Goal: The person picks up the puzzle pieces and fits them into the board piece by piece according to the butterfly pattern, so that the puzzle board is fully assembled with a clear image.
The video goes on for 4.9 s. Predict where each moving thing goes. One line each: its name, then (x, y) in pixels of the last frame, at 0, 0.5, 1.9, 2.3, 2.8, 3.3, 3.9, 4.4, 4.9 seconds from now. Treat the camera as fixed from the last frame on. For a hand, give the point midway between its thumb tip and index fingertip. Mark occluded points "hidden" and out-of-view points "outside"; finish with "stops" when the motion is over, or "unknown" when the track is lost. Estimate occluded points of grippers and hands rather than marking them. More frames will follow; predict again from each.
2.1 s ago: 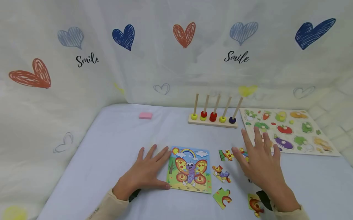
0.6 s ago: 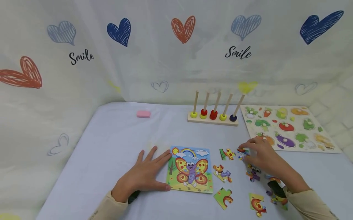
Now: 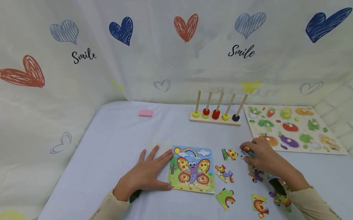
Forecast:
sun puzzle piece: (247, 153) (248, 153) (232, 153) (225, 152) (212, 152) (194, 153) (180, 153) stops
right hand: (247, 156) (249, 155) (237, 150) (231, 149) (219, 148) (200, 151) (188, 152) stops

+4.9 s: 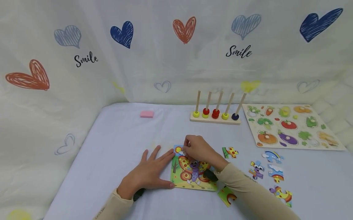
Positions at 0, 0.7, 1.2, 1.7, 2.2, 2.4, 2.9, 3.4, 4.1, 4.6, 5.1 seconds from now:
rainbow puzzle piece: (272, 156) (272, 156) (272, 156) (272, 156) (272, 156) (272, 154) (272, 154) (273, 155) (249, 152) (238, 151) (228, 150)
right hand: (188, 150) (197, 150) (217, 150) (244, 153) (266, 152) (271, 154) (275, 156) (280, 154) (253, 151) (244, 149) (232, 148)

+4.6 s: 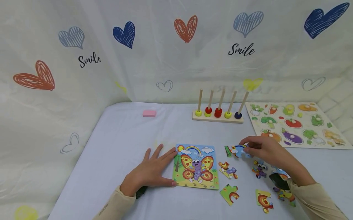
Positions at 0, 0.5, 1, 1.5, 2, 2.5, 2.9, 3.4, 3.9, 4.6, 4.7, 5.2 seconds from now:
rainbow puzzle piece: (240, 150) (229, 149) (218, 148) (204, 149) (196, 151) stops
right hand: (246, 149) (234, 147) (222, 147) (210, 148) (200, 148) (199, 150) (199, 151) (202, 147) (216, 148) (239, 148) (242, 149) (261, 152)

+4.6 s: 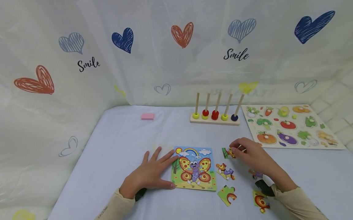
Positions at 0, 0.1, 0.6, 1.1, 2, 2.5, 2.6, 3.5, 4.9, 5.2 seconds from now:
cloud and wing puzzle piece: (275, 173) (275, 173) (275, 173) (275, 173) (276, 171) (275, 170) (272, 171) (234, 160) (204, 154) (204, 154)
right hand: (235, 149) (238, 150) (257, 153) (271, 160) (277, 176) (277, 172) (276, 170) (237, 157) (209, 152) (208, 153)

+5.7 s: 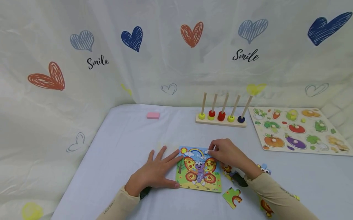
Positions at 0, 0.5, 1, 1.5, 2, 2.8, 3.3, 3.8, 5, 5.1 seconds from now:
right hand: (213, 154) (213, 153) (210, 153) (214, 153) (225, 156) (245, 155) (240, 156) (237, 155) (237, 154) (236, 153)

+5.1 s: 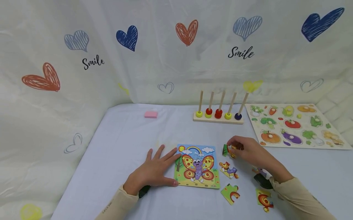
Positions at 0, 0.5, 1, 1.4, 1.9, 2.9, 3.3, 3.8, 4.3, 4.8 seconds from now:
tree and wing puzzle piece: (230, 150) (214, 148) (200, 152) (190, 158) (184, 161) stops
right hand: (233, 150) (219, 148) (205, 150) (195, 154) (193, 159) (191, 158) (196, 155) (214, 152) (236, 149) (251, 161)

